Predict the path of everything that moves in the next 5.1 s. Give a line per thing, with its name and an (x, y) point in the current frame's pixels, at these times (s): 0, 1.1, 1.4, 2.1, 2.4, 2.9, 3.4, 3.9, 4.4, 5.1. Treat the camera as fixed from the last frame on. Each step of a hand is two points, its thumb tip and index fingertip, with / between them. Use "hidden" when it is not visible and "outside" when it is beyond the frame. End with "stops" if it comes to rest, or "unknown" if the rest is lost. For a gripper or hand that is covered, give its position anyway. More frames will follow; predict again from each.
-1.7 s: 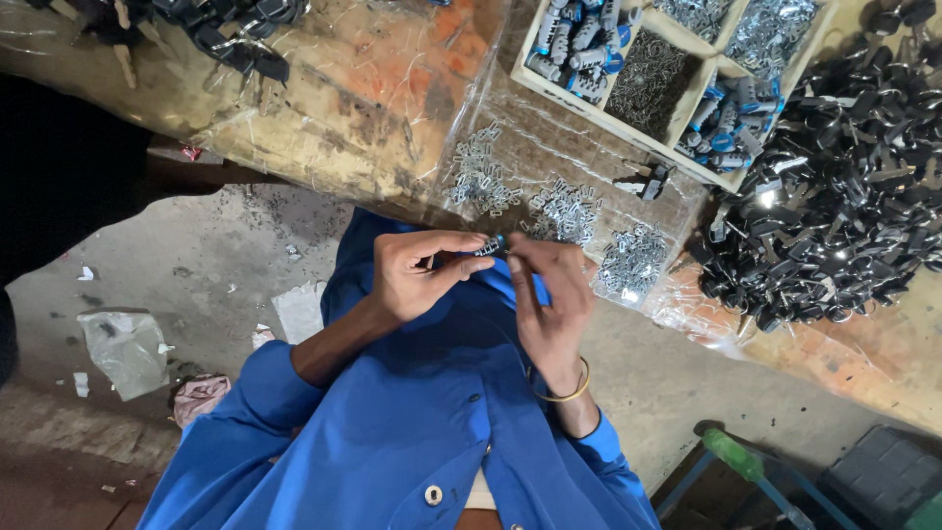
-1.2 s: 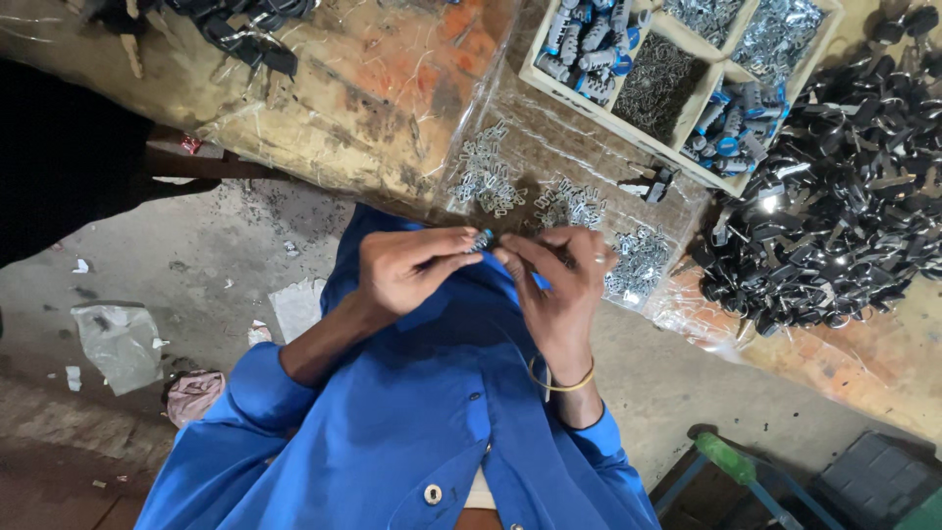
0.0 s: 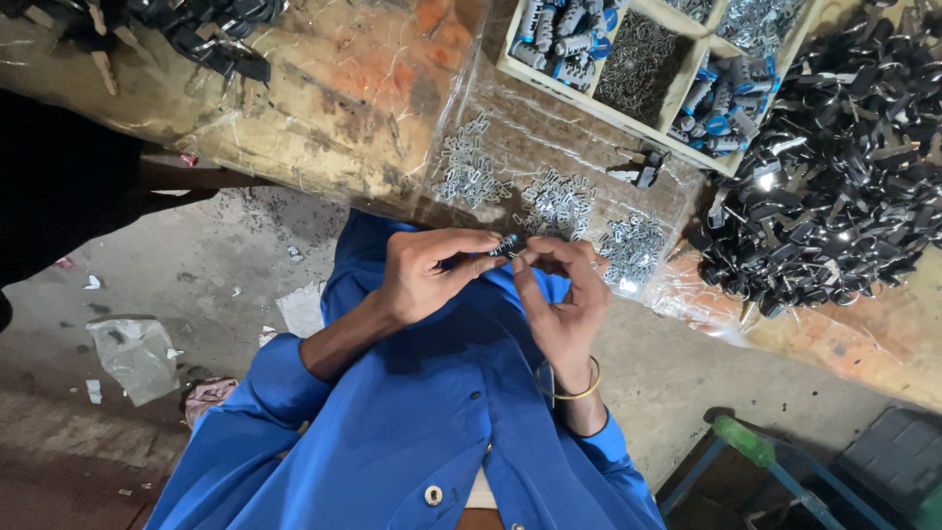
silver lock cylinder with blue cap: (505, 246) (501, 249) (513, 257) (517, 260) (516, 253) (496, 249) (445, 226) (465, 231) (498, 245) (517, 270)
left hand: (491, 261)/(490, 240) (491, 265)/(487, 241) (495, 278)/(497, 262) (499, 271)/(501, 254) (507, 271)/(504, 249) (484, 263)/(482, 244) (432, 242)/(426, 223) (454, 249)/(447, 231) (490, 264)/(482, 241) (495, 285)/(508, 269)
right hand: (517, 261)/(534, 243) (524, 263)/(532, 257) (516, 277)/(536, 267) (557, 289)/(567, 284) (536, 277)/(533, 261) (510, 270)/(513, 239) (479, 242)/(523, 189) (504, 264)/(503, 244) (511, 265)/(511, 250) (503, 282)/(518, 269)

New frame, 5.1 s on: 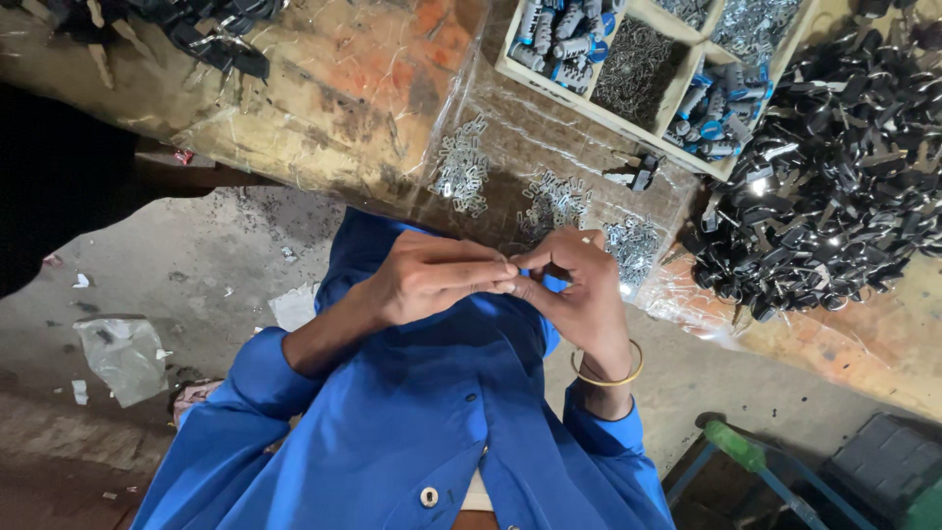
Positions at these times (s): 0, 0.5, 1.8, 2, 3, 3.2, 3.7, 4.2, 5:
left hand: (491, 286)/(504, 269) (505, 275)/(509, 254) (487, 328)/(499, 296) (503, 251)/(504, 220) (526, 195)/(523, 159) (519, 188)/(516, 153) (505, 199)/(504, 166) (473, 228)/(476, 197) (436, 266)/(442, 240)
right hand: (499, 283)/(514, 270) (632, 188)/(655, 174) (765, 194)/(802, 178) (769, 216)/(779, 217) (693, 247)/(710, 244) (691, 246)/(708, 243) (691, 244)/(703, 240) (482, 261)/(493, 215) (568, 253)/(585, 224)

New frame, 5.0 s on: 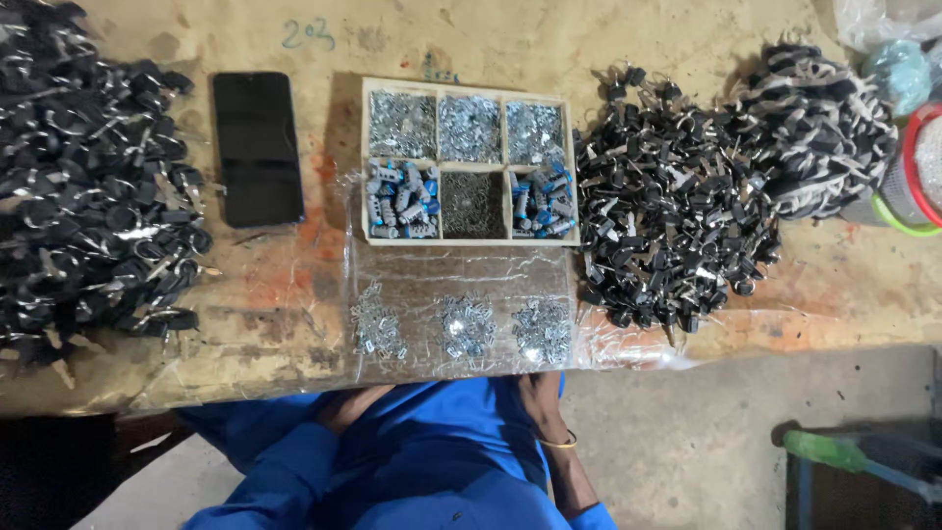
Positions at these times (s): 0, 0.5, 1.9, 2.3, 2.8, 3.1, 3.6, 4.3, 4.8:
black-headed keys on a ring: hidden hidden hidden hidden hidden (672, 269) (544, 278) hidden hidden
left hand: (411, 407)/(409, 381) (418, 373)/(415, 346) (492, 343)/(490, 308) (490, 326)/(487, 287) (461, 457)/(498, 424) (496, 357)/(504, 330) (558, 205)/(561, 205) (449, 212)/(452, 187) (454, 209)/(453, 183)
right hand: (513, 345)/(516, 315) (592, 316)/(590, 300) (626, 294)/(632, 297) (626, 295)/(631, 296) (598, 237)/(606, 231) (649, 247)/(658, 251) (544, 282)/(556, 265) (494, 222)/(501, 213) (490, 176)/(501, 178)

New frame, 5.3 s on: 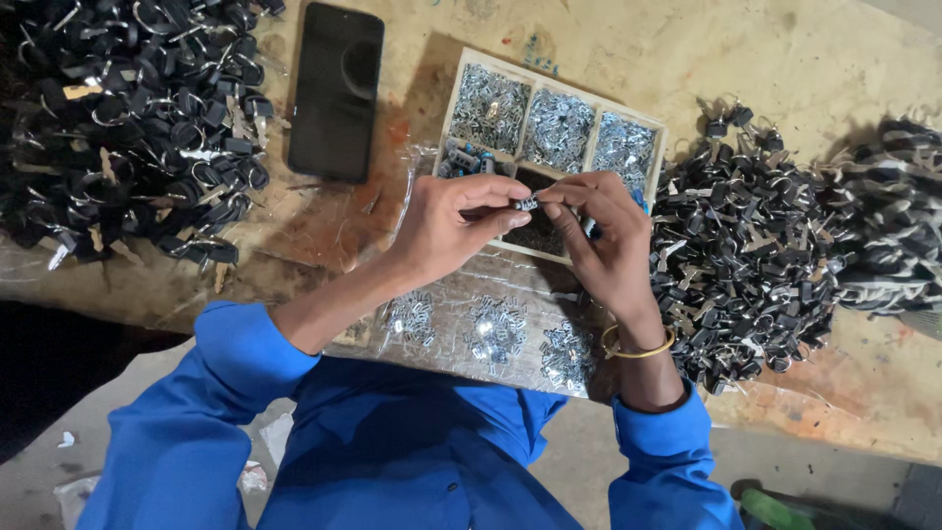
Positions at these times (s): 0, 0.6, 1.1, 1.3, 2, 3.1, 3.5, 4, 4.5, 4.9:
left hand: (521, 217)/(525, 190) (521, 217)/(525, 192) (520, 218)/(524, 195) (522, 221)/(522, 196) (524, 223)/(521, 199) (518, 222)/(521, 205) stops
right hand: (549, 206)/(549, 192) (531, 220)/(546, 214) (547, 205)/(547, 195) (540, 207)/(542, 198) (539, 209)/(543, 200) (534, 221)/(537, 211) (543, 208)/(544, 199) (558, 202)/(553, 186) (557, 202)/(562, 196) (558, 197)/(565, 185)

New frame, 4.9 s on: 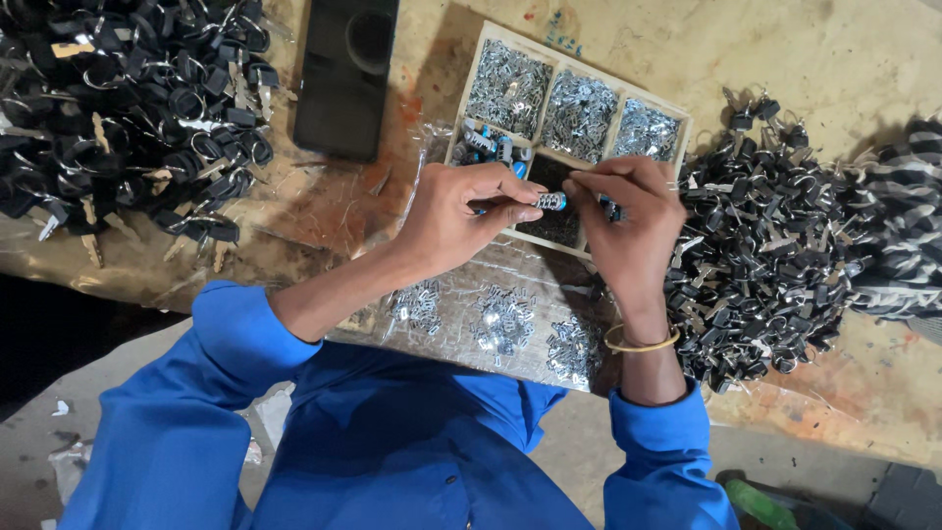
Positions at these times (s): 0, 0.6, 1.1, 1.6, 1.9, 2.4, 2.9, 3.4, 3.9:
silver lock cylinder with blue cap: (549, 200) (547, 203) (539, 203) (542, 207) (546, 211) (547, 206) (544, 206) (550, 198) (505, 287)
left hand: (535, 211)/(534, 195) (533, 213)/(531, 200) (531, 210)/(531, 196) (533, 217)/(533, 203) (529, 220)/(536, 209) (532, 218)/(534, 204) (532, 218)/(532, 204) (534, 209)/(535, 192) (487, 296)/(487, 280)
right hand: (575, 187)/(583, 174) (563, 203)/(555, 190) (553, 206)/(546, 190) (551, 213)/(552, 189) (556, 217)/(562, 201) (567, 203)/(562, 192) (566, 204)/(559, 193) (614, 279)/(615, 266) (502, 381)/(527, 376)

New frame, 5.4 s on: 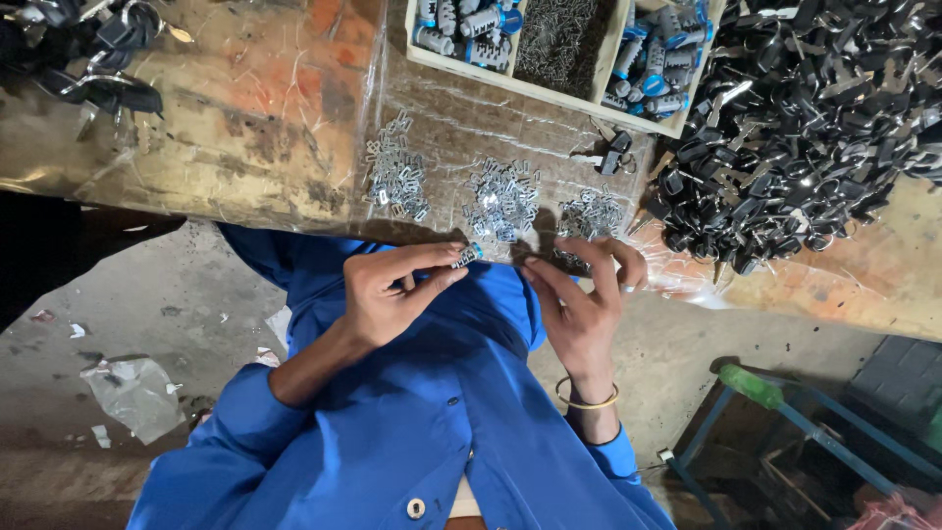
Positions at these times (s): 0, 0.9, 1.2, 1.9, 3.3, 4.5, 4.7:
silver lock cylinder with blue cap: (467, 256) (471, 247) (462, 253) (444, 245) (456, 243) (440, 241) (441, 240)
left hand: (455, 271)/(452, 253) (461, 267)/(457, 247) (446, 274)/(445, 259) (433, 262)/(427, 243) (442, 263)/(440, 241) (431, 261)/(424, 238) (427, 261)/(423, 246)
right hand: (522, 269)/(531, 258) (484, 260)/(510, 244) (468, 270)/(477, 264) (482, 253)/(487, 242) (467, 259)/(487, 233) (449, 255)/(459, 243) (447, 257)/(455, 252)

